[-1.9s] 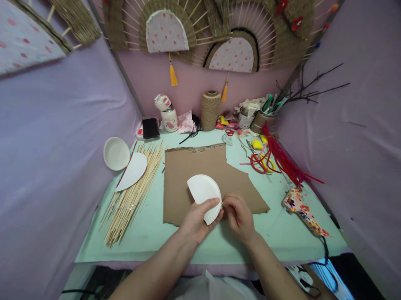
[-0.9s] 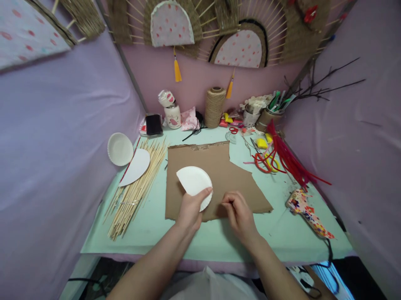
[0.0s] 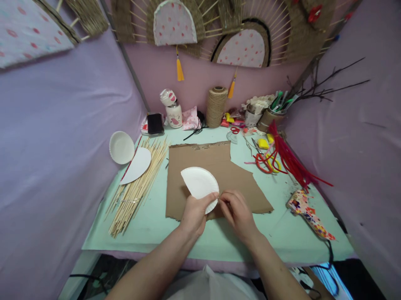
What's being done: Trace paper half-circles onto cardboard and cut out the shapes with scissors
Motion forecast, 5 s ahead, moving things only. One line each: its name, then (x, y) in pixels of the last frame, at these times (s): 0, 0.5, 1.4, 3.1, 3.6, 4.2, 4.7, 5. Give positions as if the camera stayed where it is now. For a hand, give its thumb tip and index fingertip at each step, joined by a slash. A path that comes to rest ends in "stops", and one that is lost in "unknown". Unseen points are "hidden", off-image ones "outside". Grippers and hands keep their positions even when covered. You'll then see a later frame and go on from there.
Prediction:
white paper plate half: (202, 185) (208, 190) (200, 173) (198, 174) (198, 174) (190, 171) stops
red and yellow handled scissors: (263, 158) (263, 158) (263, 158) hidden (309, 116) (235, 192) (222, 200) (222, 197)
left hand: (219, 192)/(213, 185) (225, 199)/(220, 195) (215, 178)/(210, 173) (211, 180)/(207, 174) (212, 180)/(207, 173) (205, 177)/(200, 173) (198, 177)/(197, 175) (199, 175)/(199, 174)
right hand: (223, 201)/(220, 203) (228, 208)/(224, 209) (297, 282)/(308, 299) unknown

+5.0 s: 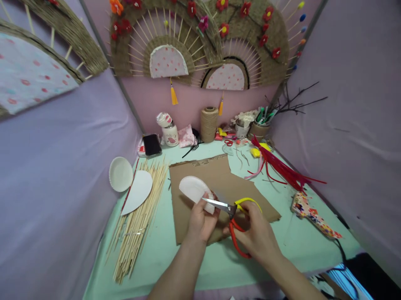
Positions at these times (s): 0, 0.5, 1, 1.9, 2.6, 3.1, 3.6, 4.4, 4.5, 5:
white paper plate half: (195, 191) (198, 191) (199, 192) (203, 191) (211, 193) (206, 192) (205, 191) (205, 192) (206, 193) (211, 195)
red and yellow handled scissors: (232, 212) (230, 207) (232, 206) (246, 200) (240, 192) (249, 187) (246, 174) (248, 202) (249, 202) (251, 204)
left hand: (207, 193)/(207, 192) (209, 194)/(206, 190) (210, 194)/(207, 190) (216, 195)/(213, 192) (224, 198)/(221, 191) (218, 195)/(214, 191) (213, 194)/(213, 190) (209, 192)/(211, 186) (209, 192)/(211, 186) (212, 194)/(214, 190)
right hand: (231, 223)/(238, 208) (229, 214)/(237, 204) (231, 214)/(238, 205) (236, 200)/(244, 202) (228, 199)/(236, 196) (239, 191)/(247, 189) (241, 182)/(249, 176) (251, 208)/(253, 201) (252, 209)/(256, 203) (253, 209)/(258, 205)

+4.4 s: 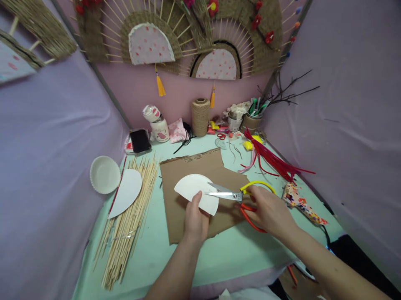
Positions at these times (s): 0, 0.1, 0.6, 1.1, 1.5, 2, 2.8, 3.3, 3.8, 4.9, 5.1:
white paper plate half: (197, 190) (198, 190) (204, 192) (204, 192) (205, 193) (203, 190) (204, 190) (205, 191) (200, 189) stops
red and yellow handled scissors: (241, 197) (242, 197) (244, 199) (244, 198) (250, 194) (242, 182) (228, 183) (229, 180) (234, 187) (234, 193) (235, 193)
left hand: (201, 189)/(204, 183) (201, 189)/(203, 183) (204, 191)/(207, 186) (206, 191)/(208, 186) (206, 191)/(210, 185) (208, 190)/(207, 183) (211, 192)/(213, 188) (211, 191)/(213, 187) (207, 190)/(205, 182) stops
right hand: (244, 203)/(246, 195) (245, 203)/(248, 198) (246, 204)/(251, 200) (249, 203)/(252, 200) (249, 199)/(258, 198) (232, 189)/(243, 184) (229, 191)/(232, 184) (230, 189)/(233, 183) (232, 195)/(239, 188) (234, 198)/(241, 195) (234, 198)/(241, 196)

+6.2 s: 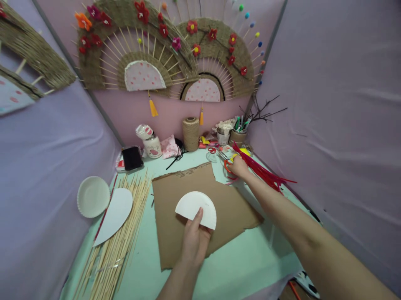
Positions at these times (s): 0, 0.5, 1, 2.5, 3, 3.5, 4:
white paper plate half: (197, 206) (199, 207) (195, 207) (204, 226) (197, 231) (197, 235) (201, 242)
left hand: (203, 208)/(199, 201) (204, 208)/(201, 201) (204, 207)/(201, 201) (171, 274)/(170, 258) (173, 291)/(186, 266) (168, 289)/(177, 269) (157, 229)/(154, 222)
right hand: (230, 166)/(234, 161) (230, 167)/(235, 164) (210, 194)/(211, 195) (213, 212)/(213, 219) (205, 241)/(195, 232) (205, 254)/(196, 234) (210, 259)/(200, 235)

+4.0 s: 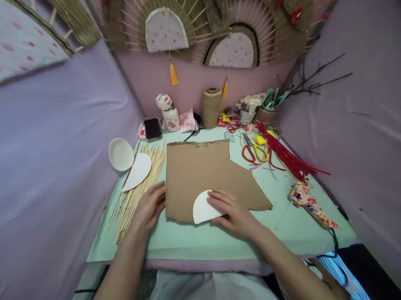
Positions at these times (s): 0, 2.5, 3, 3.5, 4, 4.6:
white paper plate half: (207, 208) (256, 165) stops
red and yellow handled scissors: (251, 148) (251, 148) (251, 148) (248, 145) (253, 140) (287, 124)
right hand: (212, 220)/(206, 200) (272, 120)/(272, 127) (258, 114)/(260, 113) (249, 141)/(250, 140) (255, 145)/(262, 144) (285, 132)/(286, 128)

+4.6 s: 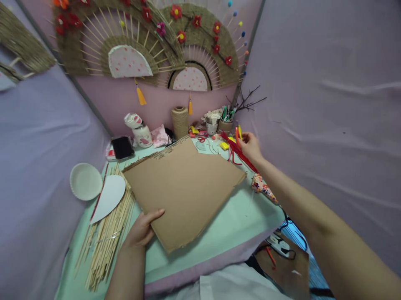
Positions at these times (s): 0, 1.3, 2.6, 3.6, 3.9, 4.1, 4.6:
red and yellow handled scissors: (239, 133) (209, 208) (217, 209) (206, 222) (205, 224) (211, 222) (204, 200)
brown cardboard sheet: (182, 190) (150, 159) (171, 154) (179, 164) (177, 165) (173, 162) (156, 162)
left hand: (165, 209)/(165, 198) (174, 176)/(163, 170) (159, 185)/(160, 178) (155, 191)/(157, 182) (154, 191)/(157, 183) (151, 188)/(153, 179) (161, 187)/(156, 181)
right hand: (237, 140)/(238, 136) (210, 218)/(200, 214) (226, 227)/(214, 220) (211, 244)/(207, 238) (208, 244)/(208, 238) (217, 243)/(213, 236) (207, 208)/(194, 205)

